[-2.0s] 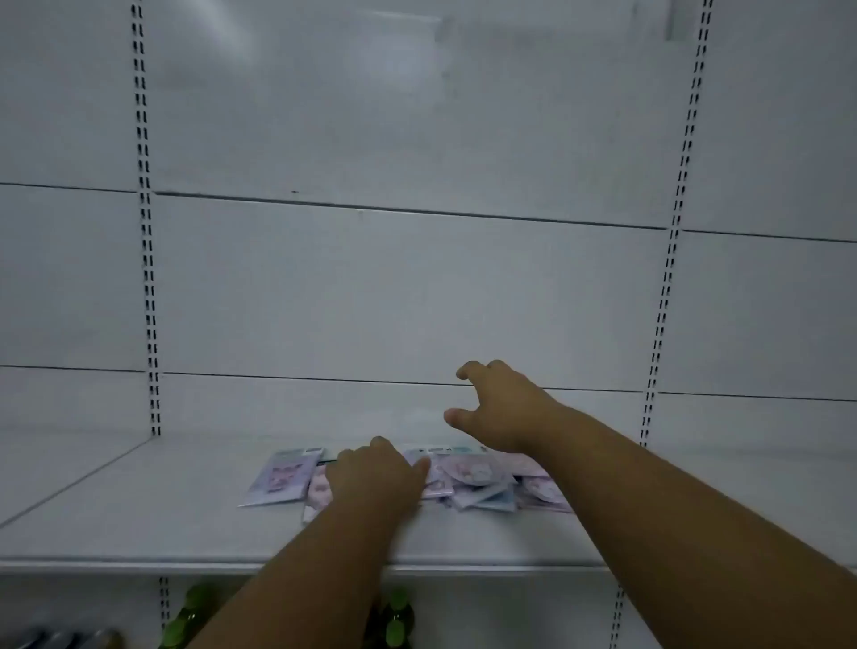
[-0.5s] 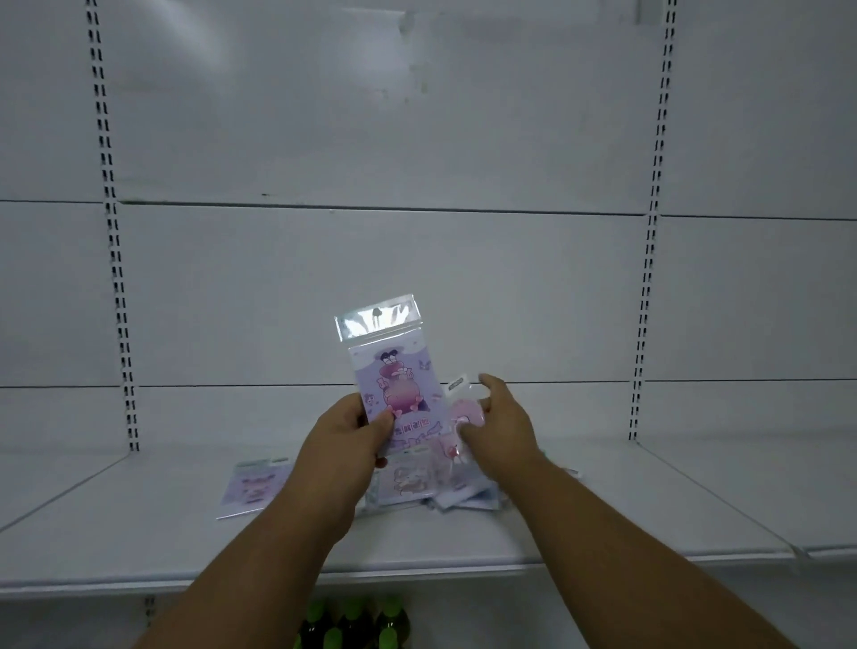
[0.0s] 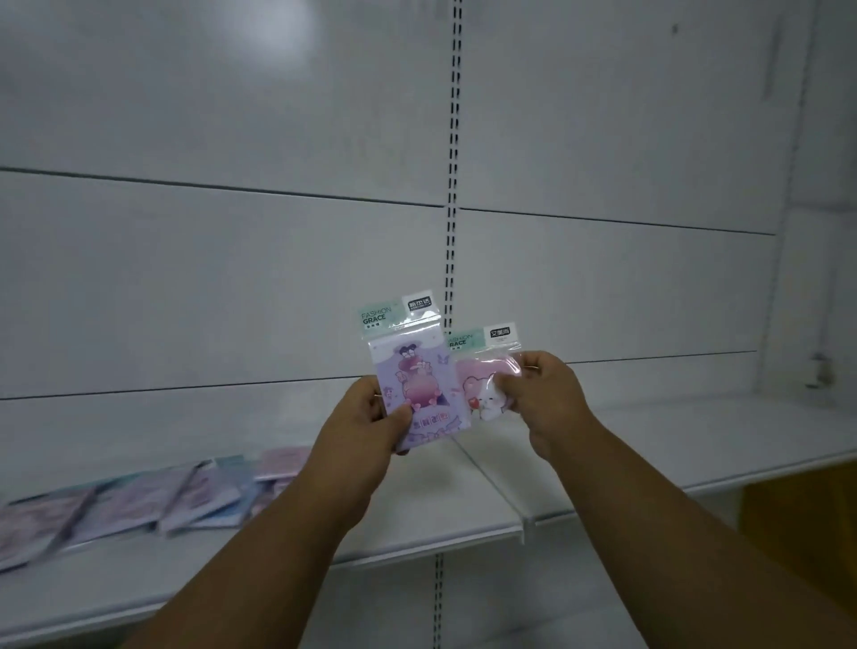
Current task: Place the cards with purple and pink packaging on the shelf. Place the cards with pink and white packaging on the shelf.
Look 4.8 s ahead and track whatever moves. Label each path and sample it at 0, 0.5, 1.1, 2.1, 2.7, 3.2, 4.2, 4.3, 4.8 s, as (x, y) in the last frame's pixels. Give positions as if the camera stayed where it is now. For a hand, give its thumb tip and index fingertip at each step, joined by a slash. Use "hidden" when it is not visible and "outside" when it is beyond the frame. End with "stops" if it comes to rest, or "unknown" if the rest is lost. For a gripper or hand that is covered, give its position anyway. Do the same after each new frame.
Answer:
purple card with pink cartoon creature: (414, 375) (571, 411) (562, 451) (551, 451) stops
round pink and white bunny card: (486, 379) (643, 369) (625, 383) (626, 438) stops
pink card with cartoon girl: (283, 463) (283, 463) (283, 463) (283, 463) (283, 463) (283, 463) (220, 407) (214, 420) (313, 406)
round pink and white bunny card: (318, 489) (318, 489) (318, 489) (318, 489) (318, 489) (318, 489) (296, 483) (297, 478) (406, 385)
left hand: (404, 406)/(410, 387) (569, 429)/(567, 430) (552, 451)/(538, 443) (593, 420)/(575, 418) (361, 495)/(339, 490) (313, 440)/(269, 445) (183, 425)/(179, 423) (171, 439)/(168, 435) (286, 425)/(288, 409)
right hand: (497, 382)/(502, 366) (653, 372)/(657, 368) (638, 382)/(637, 381) (629, 405)/(628, 391) (390, 408)/(386, 372) (323, 391)/(330, 363) (281, 484)/(327, 464) (292, 479)/(331, 453) (417, 385)/(416, 373)

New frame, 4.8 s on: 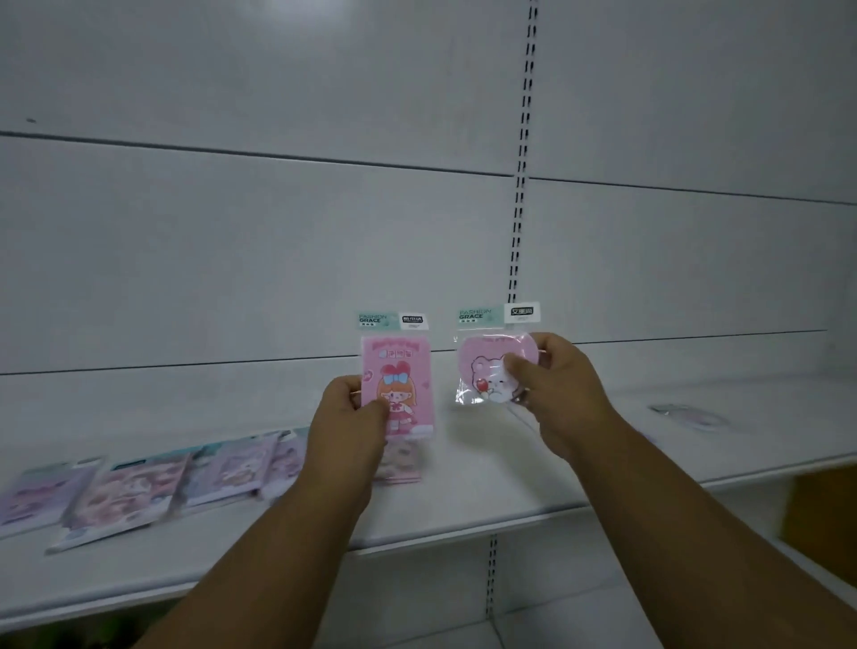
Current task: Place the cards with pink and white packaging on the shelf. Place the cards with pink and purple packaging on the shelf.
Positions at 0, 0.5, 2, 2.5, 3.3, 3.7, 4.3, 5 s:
pink card with cartoon girl: (396, 380) (609, 397) (603, 425) stops
round pink and white bunny card: (495, 361) (717, 343) (706, 419) hidden hidden hidden hidden (709, 418)
lilac card with guitar-playing bunny: (230, 470) hidden hidden hidden hidden (230, 484) (189, 392) (514, 371)
purple card with pink fox: (284, 463) (284, 463) (284, 463) (284, 463) (284, 463) (284, 463) (275, 451) (581, 369)
left hand: (380, 399)/(381, 384) (620, 406)/(615, 405) (675, 406)/(667, 403) (597, 392)/(576, 387) (293, 440)/(250, 447) (296, 429)/(244, 430) (168, 384)/(167, 372) (508, 375)/(497, 360)
right hand: (509, 361)/(507, 350) (731, 344)/(731, 332) (711, 404)/(733, 395) (625, 338)/(615, 314) (355, 393)/(362, 363) (311, 398)/(325, 376) (270, 459)/(282, 445) (594, 375)/(593, 369)

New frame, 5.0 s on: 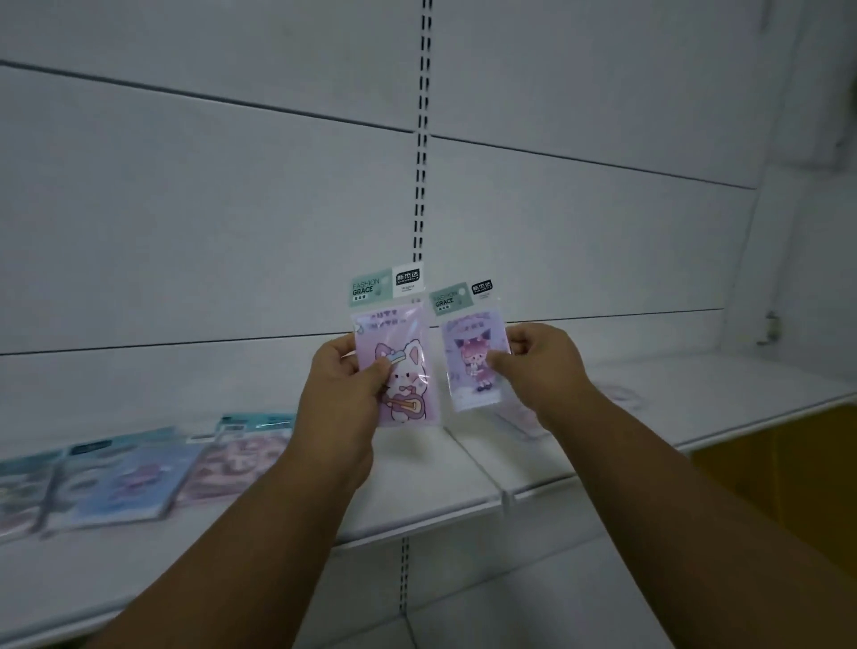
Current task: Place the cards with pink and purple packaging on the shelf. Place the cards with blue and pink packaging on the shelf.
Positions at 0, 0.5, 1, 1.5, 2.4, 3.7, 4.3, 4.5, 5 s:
lilac card with guitar-playing bunny: (395, 355) (496, 354) (530, 370) (533, 416) (533, 416) (533, 416) (533, 416) (533, 416) hidden
purple card with pink fox: (474, 351) (543, 406) (558, 420) hidden hidden hidden hidden hidden hidden
blue card with cartoon girl: (138, 482) (138, 482) (138, 482) (138, 482) (166, 476) (97, 386) (469, 366) (523, 383) (519, 403)
pink unicorn pack with teal header: (238, 460) (238, 460) (238, 460) (238, 460) (238, 460) (247, 384) (575, 315) (624, 315) (600, 330)
left hand: (385, 360)/(375, 342) (495, 355)/(481, 345) (497, 357)/(507, 364) (488, 382)/(469, 378) (132, 479)/(87, 462) (34, 393)/(29, 391) (473, 375)/(461, 376) (531, 384)/(520, 386) (537, 371)/(506, 386)
right hand: (489, 357)/(489, 350) (537, 406)/(569, 398) (564, 372)/(564, 375) (526, 371)/(530, 354) (135, 389)/(177, 357) (267, 400)/(288, 380) (605, 331)/(604, 319) (656, 325)/(661, 312) (630, 335)/(622, 324)

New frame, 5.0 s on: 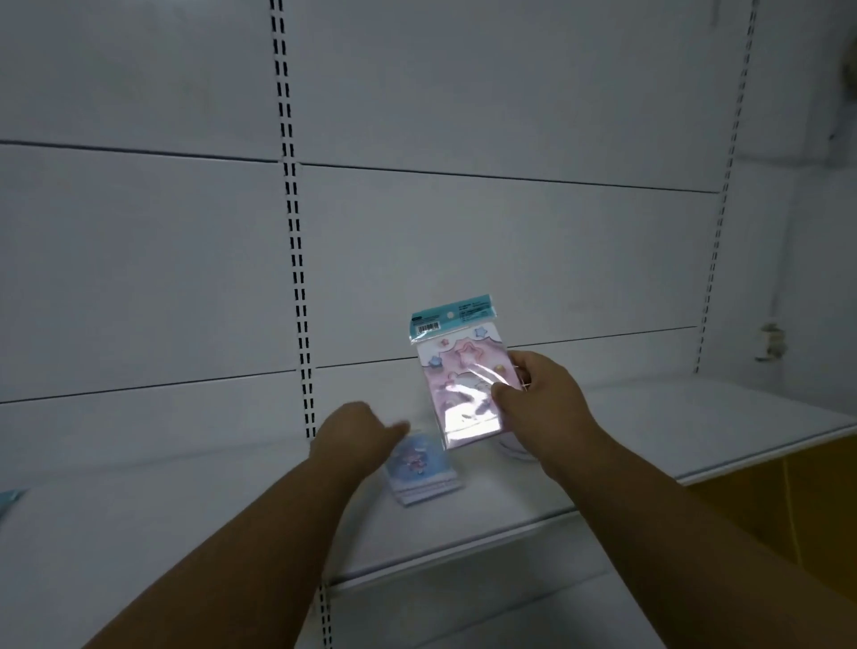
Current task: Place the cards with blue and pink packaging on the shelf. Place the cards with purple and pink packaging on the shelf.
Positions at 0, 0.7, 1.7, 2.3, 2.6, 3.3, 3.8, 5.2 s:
pink unicorn pack with teal header: (467, 375) (603, 389) hidden hidden hidden hidden hidden hidden
purple card with pink fox: outside outside outside outside outside outside hidden (373, 454)
pink unicorn pack with teal header: outside outside outside outside outside outside outside (484, 431)
left hand: (408, 420)/(375, 438) (573, 380)/(566, 385) (520, 395)/(497, 389) outside outside outside outside (349, 479)/(352, 454)
right hand: (495, 382)/(488, 367) (631, 388)/(644, 398) (515, 339)/(512, 315) outside outside outside outside (546, 375)/(527, 403)

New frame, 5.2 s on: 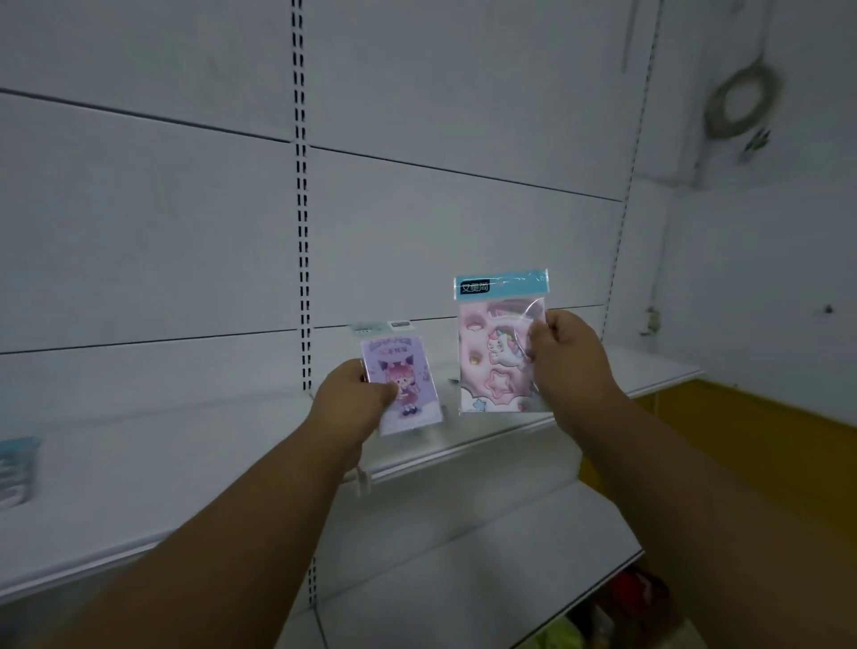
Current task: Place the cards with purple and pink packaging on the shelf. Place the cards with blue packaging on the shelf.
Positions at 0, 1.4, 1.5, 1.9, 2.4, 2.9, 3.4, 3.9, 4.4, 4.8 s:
pink unicorn pack with teal header: (502, 344) (536, 334) (554, 336) (563, 355) (557, 374) stops
blue unicorn pack with teal header: (13, 472) (13, 472) (13, 472) (13, 472) (13, 472) (13, 472) (13, 472) (13, 472) outside outside
left hand: (390, 393)/(395, 375) (507, 321)/(503, 323) (528, 327)/(523, 327) (540, 350)/(527, 350) (515, 339)/(498, 335) (250, 435)/(214, 425) outside outside outside outside
right hand: (537, 312)/(520, 333) (550, 336)/(551, 335) (572, 340)/(572, 344) (572, 354)/(577, 355) (527, 310)/(523, 297) (292, 341)/(289, 315) (31, 385)/(55, 354) outside outside outside

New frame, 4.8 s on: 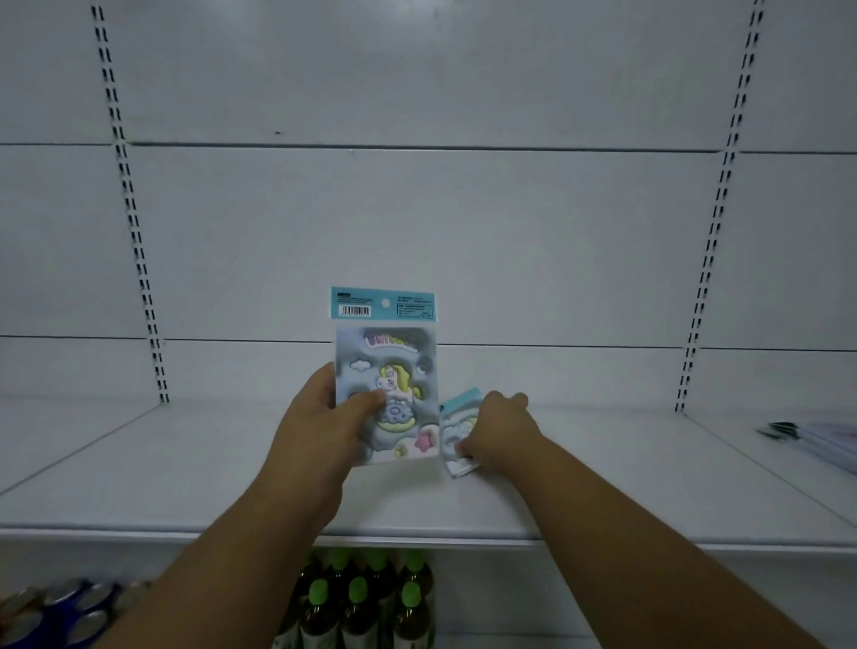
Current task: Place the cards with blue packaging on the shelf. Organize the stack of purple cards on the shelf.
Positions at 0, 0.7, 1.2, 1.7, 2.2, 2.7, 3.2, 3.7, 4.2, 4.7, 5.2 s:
purple card with pink fox: (830, 442) (830, 442) (830, 442) (830, 442) (830, 442) (830, 442) (830, 442) (830, 442) (842, 436) outside outside
blue unicorn pack with teal header: (386, 376) outside outside outside outside outside outside outside stops
blue unicorn pack with teal header: (462, 432) outside outside outside outside hidden hidden hidden hidden hidden hidden
left hand: (379, 387)/(379, 367) outside outside outside outside outside outside (842, 420)/(791, 432) outside/(854, 437) outside outside
right hand: (458, 442)/(483, 414) outside outside outside outside outside outside outside outside outside outside

